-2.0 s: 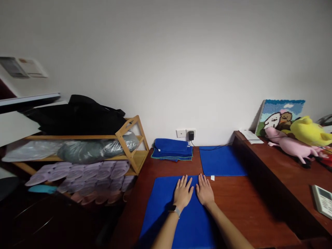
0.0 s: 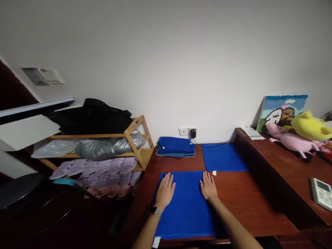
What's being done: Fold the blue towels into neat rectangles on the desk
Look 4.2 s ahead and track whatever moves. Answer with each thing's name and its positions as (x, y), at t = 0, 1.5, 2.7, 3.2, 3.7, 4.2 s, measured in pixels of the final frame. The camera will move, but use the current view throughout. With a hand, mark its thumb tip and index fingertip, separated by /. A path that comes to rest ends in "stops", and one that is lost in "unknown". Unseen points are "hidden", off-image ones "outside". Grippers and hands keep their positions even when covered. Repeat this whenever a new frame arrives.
blue towel: (186, 203) (186, 203) (172, 210) (227, 237) (242, 166) (237, 192)
blue towel: (224, 157) (233, 179) hidden hidden hidden hidden
left hand: (175, 184)/(174, 175) (156, 218)/(160, 204) unknown
right hand: (201, 181)/(204, 173) (226, 202)/(225, 191) (206, 220)/(206, 223) (263, 178)/(253, 172) (285, 166)/(276, 162) (272, 218)/(267, 213)

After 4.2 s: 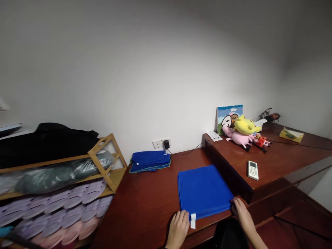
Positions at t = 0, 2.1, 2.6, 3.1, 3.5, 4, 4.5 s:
blue towel: (204, 190) (196, 161) stops
blue towel: (149, 158) (149, 158) (148, 159) (145, 159) (154, 227) outside outside
right hand: (233, 205)/(230, 203) (191, 171)/(192, 166) (164, 161)/(163, 158) (153, 150)/(151, 147) (163, 188)/(159, 186) (170, 222)/(173, 216) (188, 222)/(192, 217)

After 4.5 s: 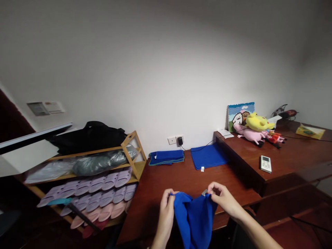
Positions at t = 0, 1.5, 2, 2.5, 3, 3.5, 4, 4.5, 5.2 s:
blue towel: (194, 219) (194, 223) (190, 227) (190, 226) (190, 228) (174, 212) (180, 205) (178, 170) (186, 199)
right hand: (206, 196)/(209, 194) (188, 207)/(188, 206) (189, 212)/(197, 211) (191, 204)/(187, 205) (185, 208)/(190, 209) (242, 176)/(238, 174) (259, 182)/(255, 176) (235, 150)/(234, 150) (240, 201)/(237, 198)

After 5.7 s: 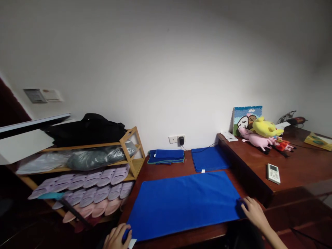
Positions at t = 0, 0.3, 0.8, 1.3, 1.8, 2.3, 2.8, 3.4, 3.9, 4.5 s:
left hand: (129, 231)/(131, 228) (142, 200)/(144, 197) (148, 189)/(147, 182) (149, 189)/(147, 182) (149, 189)/(147, 182) (149, 189)/(147, 182) (149, 189)/(147, 182) (145, 187)/(144, 182) (150, 211)/(150, 199) (150, 209)/(150, 198)
right hand: (241, 203)/(239, 201) (220, 179)/(219, 175) (219, 180)/(219, 173) (187, 181)/(188, 173) (214, 179)/(215, 173) (223, 176)/(224, 172) (179, 185)/(180, 177) (222, 176)/(222, 171) (172, 203)/(175, 191) (230, 194)/(230, 186)

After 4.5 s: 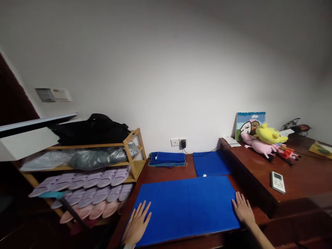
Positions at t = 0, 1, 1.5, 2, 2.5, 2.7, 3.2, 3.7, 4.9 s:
left hand: (149, 215)/(150, 203) (150, 215)/(150, 202) (149, 216)/(150, 204) (150, 213)/(150, 204) (150, 193)/(148, 186) (151, 193)/(148, 186) (150, 193)/(148, 185) (150, 192)/(148, 185) (148, 191)/(146, 185)
right hand: (232, 202)/(233, 194) (238, 208)/(238, 199) (183, 194)/(185, 185) (224, 185)/(227, 179) (225, 184)/(227, 179) (212, 183)/(213, 176) (211, 186)/(212, 179) (212, 183)/(213, 175) (227, 184)/(226, 178)

